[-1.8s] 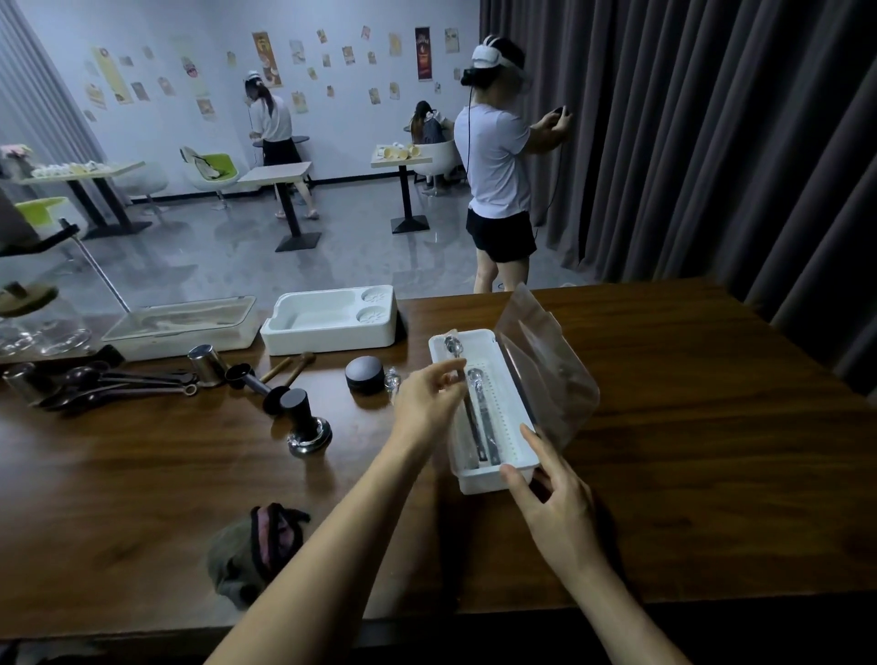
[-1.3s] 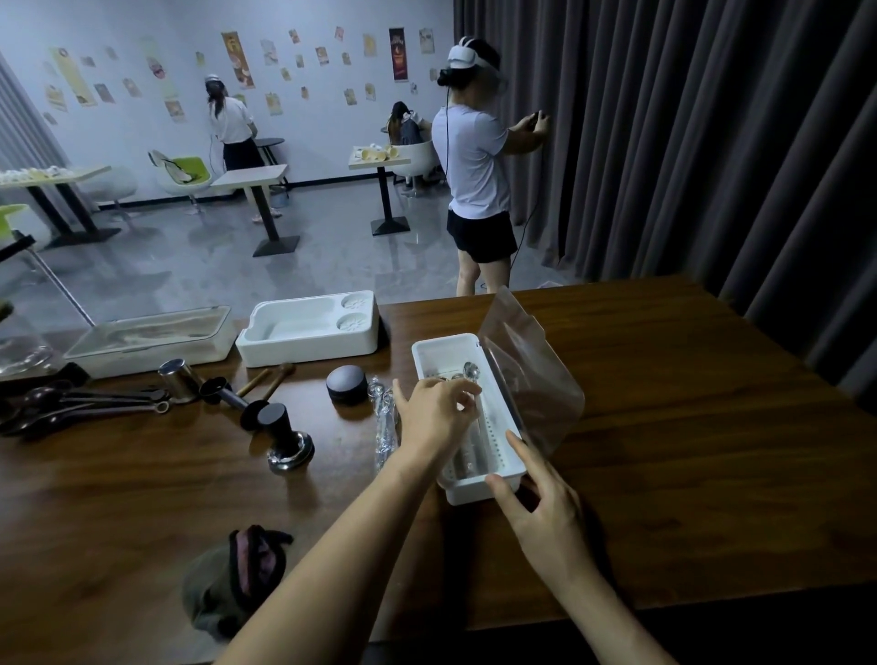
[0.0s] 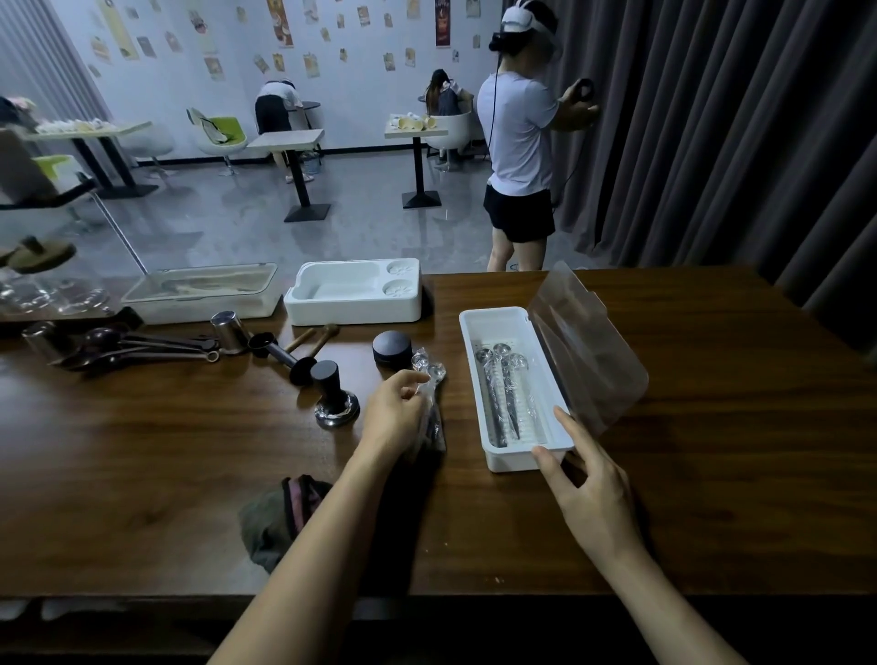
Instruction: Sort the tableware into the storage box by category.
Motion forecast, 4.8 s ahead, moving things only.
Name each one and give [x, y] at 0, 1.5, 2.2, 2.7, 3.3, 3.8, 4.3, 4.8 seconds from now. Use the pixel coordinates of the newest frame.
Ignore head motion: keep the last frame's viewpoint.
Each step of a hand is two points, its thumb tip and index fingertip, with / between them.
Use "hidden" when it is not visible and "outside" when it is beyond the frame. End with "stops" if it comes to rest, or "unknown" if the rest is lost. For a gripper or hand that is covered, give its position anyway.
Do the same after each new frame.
plastic-wrapped metal spoon: [425, 398] [416, 398] [469, 372] [510, 379] hidden hidden hidden hidden
plastic-wrapped metal spoon: [437, 409] [437, 409] [437, 409] [437, 409] [429, 404] [424, 401] [472, 366] [537, 384]
left hand: [418, 391]/[429, 378] [386, 402]/[413, 369] [474, 370]/[473, 344] [517, 389]/[514, 354] [461, 362]/[459, 348] [429, 408]/[431, 383] [469, 365]/[457, 332] [528, 382]/[521, 362]

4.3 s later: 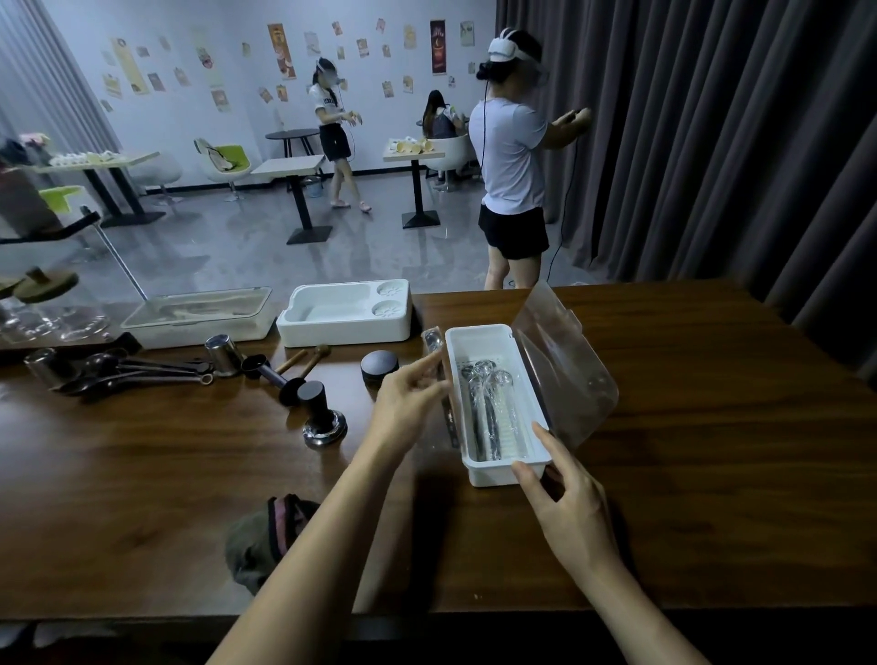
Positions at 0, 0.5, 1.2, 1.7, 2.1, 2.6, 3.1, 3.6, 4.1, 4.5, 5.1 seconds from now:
white storage box with clear hinged lid: [496, 403] [496, 403] [496, 403] [496, 403] [496, 403] [487, 402] [479, 402] [486, 402] [485, 400] [488, 393] [506, 360]
plastic-wrapped metal spoon: [441, 384] [505, 401] [505, 410] hidden hidden hidden hidden hidden hidden hidden hidden
left hand: [449, 383]/[438, 351] [508, 398]/[502, 379] [505, 422]/[499, 391] [504, 393]/[499, 373] [477, 408]/[467, 362] [476, 428]/[454, 363] [466, 421]/[452, 366] [450, 405]/[452, 374] [465, 414]/[457, 366] [454, 398]/[461, 385] [449, 362]/[427, 337]
right hand: [517, 466]/[534, 423] [518, 464]/[533, 421] [516, 464]/[534, 419] [515, 462]/[535, 418] [513, 459]/[534, 415] [578, 395]/[634, 356] [500, 420]/[499, 391] [468, 464]/[462, 429] [472, 468]/[468, 448] [526, 450]/[522, 430] [550, 371]/[571, 349]

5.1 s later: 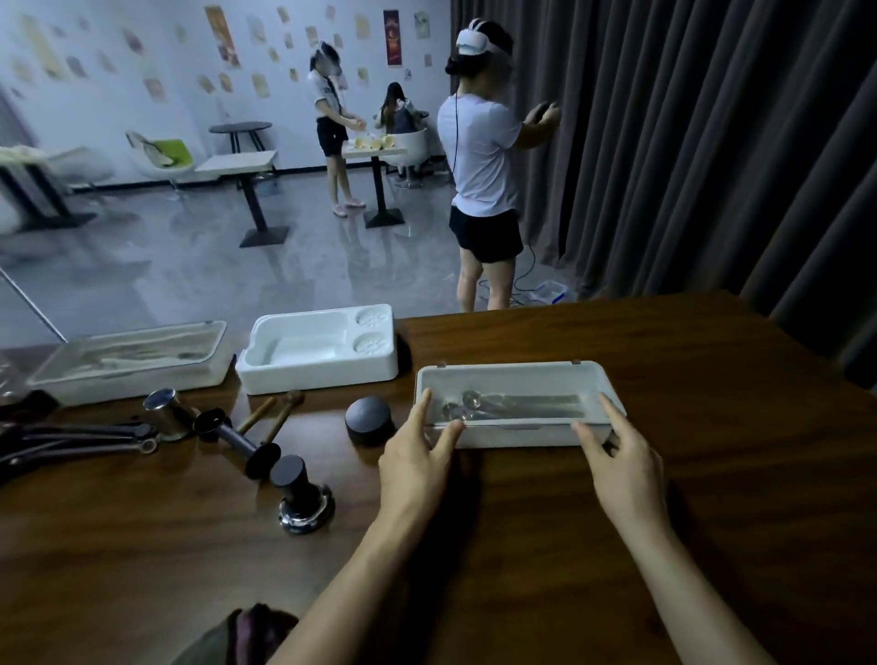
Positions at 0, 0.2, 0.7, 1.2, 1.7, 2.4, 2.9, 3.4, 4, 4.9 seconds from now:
white storage box with clear hinged lid: [518, 403] [509, 371] [496, 340] stops
white compartment tray: [319, 348] [319, 348] [319, 348] [319, 348] [319, 348] [319, 348] [323, 347] [329, 345] [348, 340] [463, 515]
left hand: [458, 417]/[426, 384] [457, 385]/[425, 360] [453, 352]/[423, 334] [456, 395]/[420, 345] [410, 485]/[385, 428] [206, 460]/[218, 443] [254, 377]/[234, 350] [270, 360]/[265, 345] [260, 371]/[235, 336] [395, 594]/[367, 530]
right hand: [578, 422]/[598, 393] [563, 381]/[581, 359] [546, 347]/[556, 329] [540, 364]/[568, 316] [481, 426]/[501, 387] [354, 410]/[371, 379] [346, 364]/[371, 335] [353, 350]/[382, 331] [412, 360]/[431, 322] [561, 553]/[581, 495]

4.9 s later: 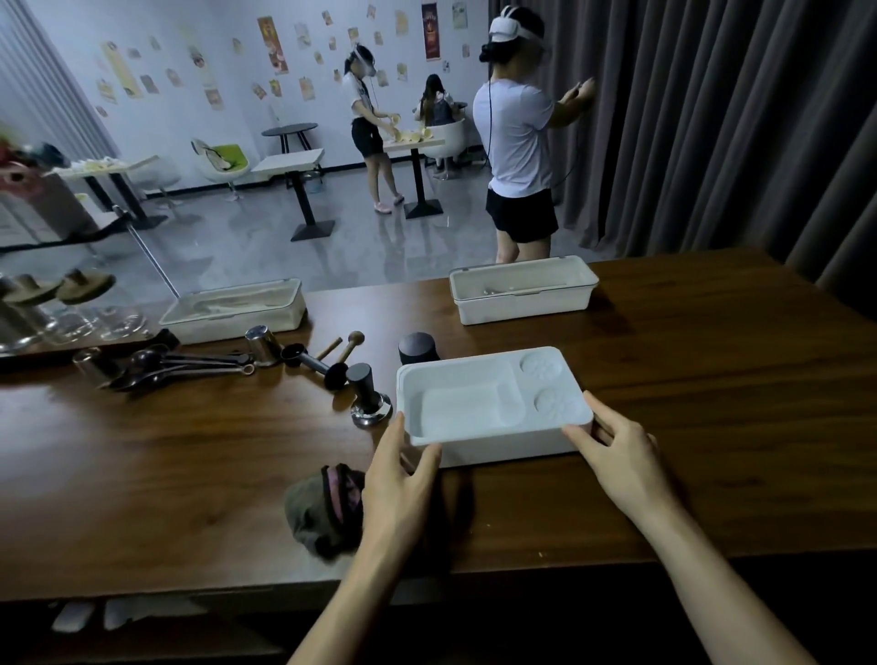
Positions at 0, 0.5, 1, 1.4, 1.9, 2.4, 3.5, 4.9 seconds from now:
white compartment tray: [491, 406] [469, 404] stops
round black coffee distributor: [418, 350] [418, 350] [418, 350] [415, 346] [451, 314] [515, 350] stops
left hand: [438, 440]/[418, 398] [402, 444]/[384, 409] [413, 441]/[382, 403] [413, 439]/[384, 403] [412, 435]/[384, 403] [414, 440]/[384, 404] [414, 442]/[383, 403] [345, 386]/[345, 362]
right hand: [566, 425]/[586, 389] [534, 422]/[554, 387] [438, 353]/[442, 329] [401, 358]/[422, 346] [437, 321]/[453, 307] [502, 354]/[527, 320] [508, 361]/[522, 322] [503, 436]/[547, 383]

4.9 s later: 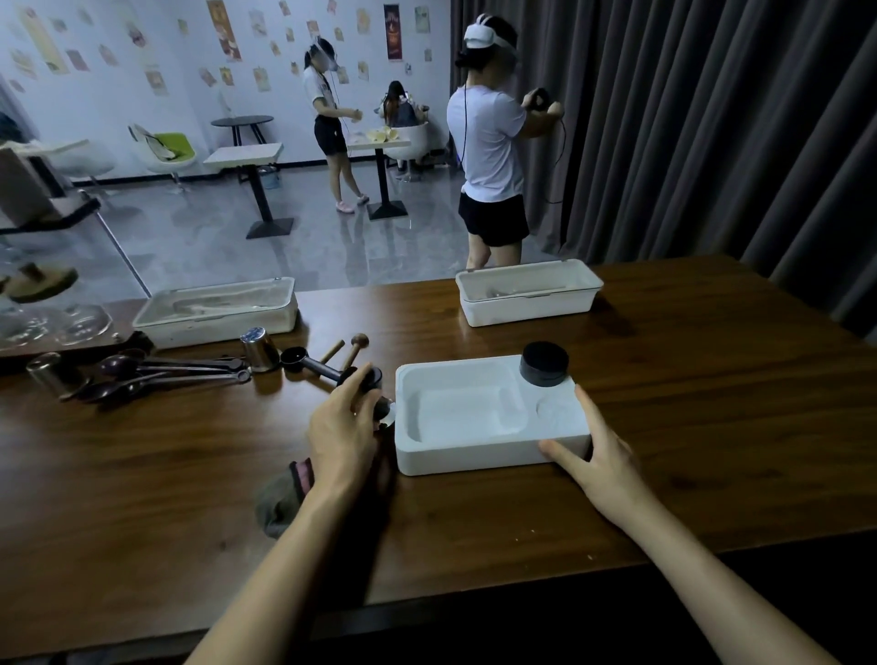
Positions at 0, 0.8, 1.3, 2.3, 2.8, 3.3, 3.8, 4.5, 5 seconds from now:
white compartment tray: [489, 413] [478, 412] [482, 413] [480, 399] [480, 399] [480, 399] [480, 399] [480, 399] [443, 391]
steel tamper with black handle: [375, 399] [591, 397] [595, 399] [526, 367] stops
small steel shaker cup: [259, 350] [259, 350] [259, 350] [259, 350] [259, 350] [259, 350] [263, 350] [277, 330] [435, 370]
left hand: [371, 393]/[369, 367] [570, 383]/[569, 353] [566, 389]/[567, 358] [330, 365]/[322, 351] [335, 364]/[333, 355] [335, 374]/[334, 365] [267, 357]/[248, 337] [266, 320]/[258, 302] [430, 356]/[430, 337]
right hand: [542, 440]/[579, 385] [559, 444]/[579, 386] [564, 432]/[574, 386] [554, 422]/[560, 379] [548, 422]/[556, 381] [549, 423]/[558, 381] [544, 415]/[559, 379] [538, 418]/[542, 375] [506, 401]/[517, 359]

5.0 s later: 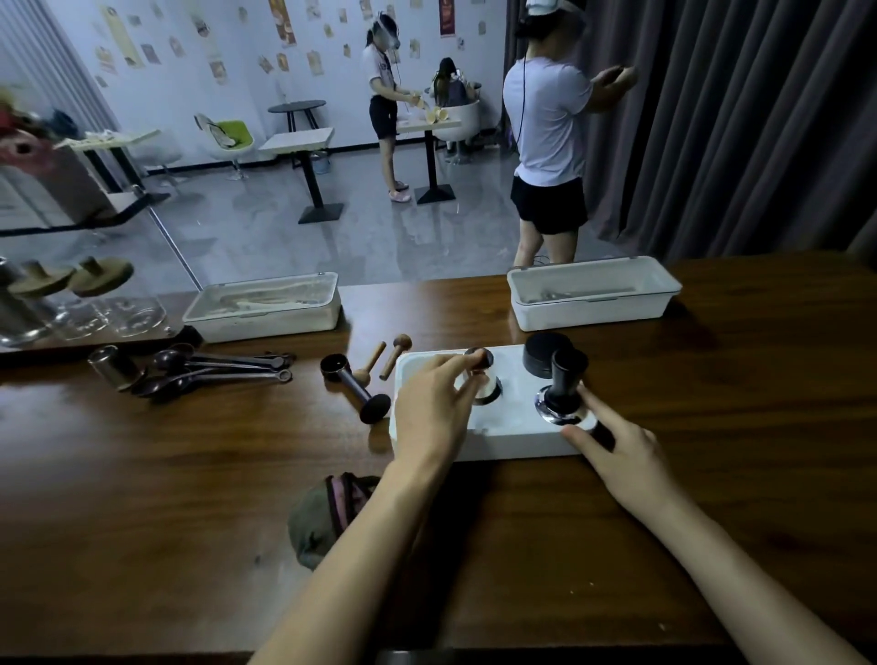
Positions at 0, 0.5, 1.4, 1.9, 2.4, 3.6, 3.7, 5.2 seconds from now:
white compartment tray: [491, 404] [473, 398] [409, 414] stops
small steel shaker cup: [481, 376] [460, 376] [387, 391] stops
small steel shaker cup: [114, 367] [114, 367] [114, 367] [114, 367] [120, 371] [293, 407] [294, 407] [292, 422]
left hand: [479, 371]/[479, 349] [467, 380]/[470, 364] [189, 390]/[168, 368] [113, 368]/[82, 346] [104, 367]/[99, 350] [287, 417]/[284, 396] [285, 417]/[284, 396] [233, 384]/[239, 369]
right hand: [565, 428]/[579, 379] [562, 422]/[573, 377] [439, 428]/[453, 382] [337, 438]/[356, 397] [348, 438]/[359, 397] [366, 437]/[388, 394] [362, 439]/[386, 395] [362, 438]/[377, 394]

